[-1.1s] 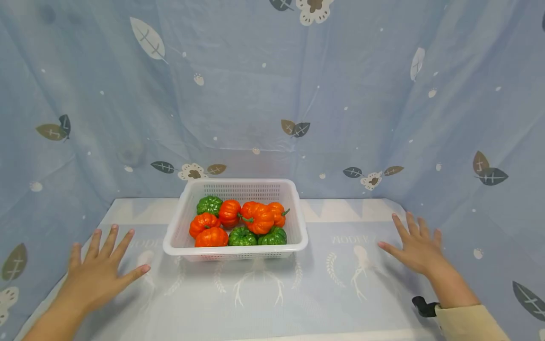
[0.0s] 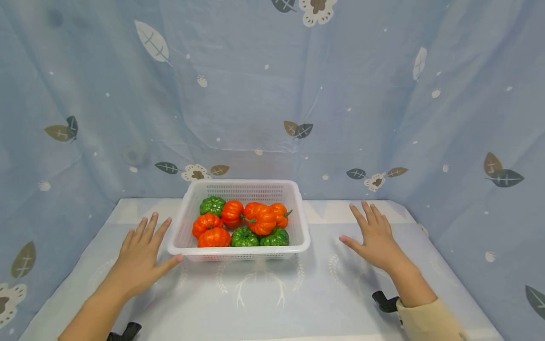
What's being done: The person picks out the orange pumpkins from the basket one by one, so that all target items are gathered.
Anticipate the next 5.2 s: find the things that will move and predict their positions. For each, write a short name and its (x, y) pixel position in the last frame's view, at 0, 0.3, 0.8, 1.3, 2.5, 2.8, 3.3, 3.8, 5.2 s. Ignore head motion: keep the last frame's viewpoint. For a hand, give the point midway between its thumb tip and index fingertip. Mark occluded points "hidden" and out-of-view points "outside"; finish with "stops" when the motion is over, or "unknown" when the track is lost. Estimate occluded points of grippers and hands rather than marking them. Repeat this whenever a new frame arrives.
small orange pumpkin: (262, 221) (262, 221) (262, 221) (262, 221) (263, 220) (264, 220) (284, 208) (319, 204) (324, 203)
left hand: (172, 237) (178, 232) stops
right hand: (344, 222) (329, 219) (308, 214) (282, 211) (261, 217) (263, 215) (287, 208) (324, 205) (332, 206)

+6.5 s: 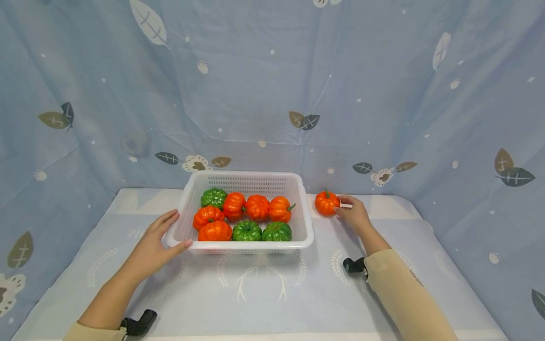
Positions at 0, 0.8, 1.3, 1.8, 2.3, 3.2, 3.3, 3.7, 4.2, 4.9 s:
small orange pumpkin: (280, 209) (280, 209) (280, 209) (280, 209) (279, 210) (283, 196) (288, 194) (318, 190) (349, 201) (356, 213)
right hand: (335, 204) (311, 193) (284, 198) (271, 202) (270, 207) (277, 190) (282, 187) (315, 182) (345, 193) (350, 203)

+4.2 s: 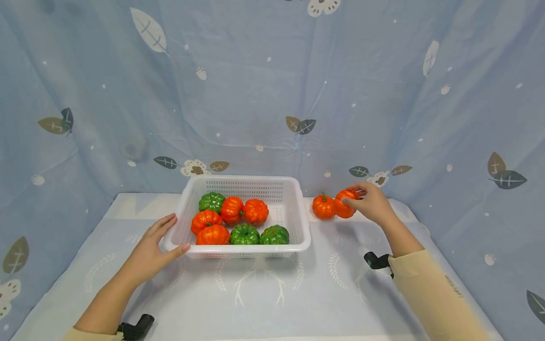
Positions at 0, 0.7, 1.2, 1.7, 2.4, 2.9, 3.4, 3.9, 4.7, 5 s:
small orange pumpkin: (346, 204) (353, 215) (351, 213) stops
right hand: (342, 196) (347, 205) (347, 208) (350, 206) (351, 205) (351, 204) (355, 202) (340, 197) (283, 198) (267, 199)

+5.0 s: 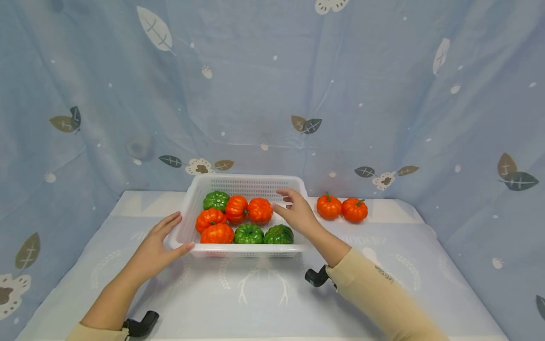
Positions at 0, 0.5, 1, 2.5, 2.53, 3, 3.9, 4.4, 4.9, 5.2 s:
small orange pumpkin: (260, 210) (260, 210) (261, 211) (267, 199) (267, 199) (284, 196) (348, 199) (378, 207) (387, 214) (388, 215)
right hand: (271, 198) (259, 193) (256, 202) (259, 194) (260, 193) (280, 190) (346, 194) (377, 202) (388, 207) (388, 209)

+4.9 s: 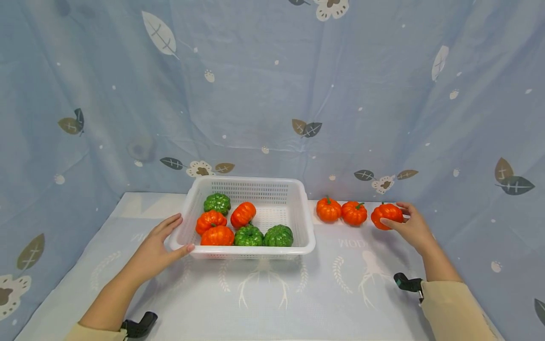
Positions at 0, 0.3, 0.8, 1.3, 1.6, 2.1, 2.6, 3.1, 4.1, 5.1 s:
right hand: (387, 210) (387, 212) (386, 215) (388, 215) (389, 220) (385, 215) (384, 215) (385, 214) (356, 203) (272, 195)

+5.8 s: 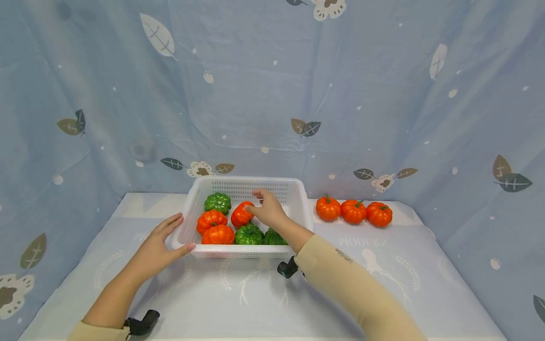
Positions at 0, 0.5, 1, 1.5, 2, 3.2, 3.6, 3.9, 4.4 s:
small orange pumpkin: (243, 214) (244, 214) (243, 214) (246, 208) (249, 199) (317, 198) (334, 208) (340, 218) (342, 229)
right hand: (245, 200) (242, 204) (242, 208) (244, 202) (249, 193) (317, 192) (334, 201) (337, 211) (335, 221)

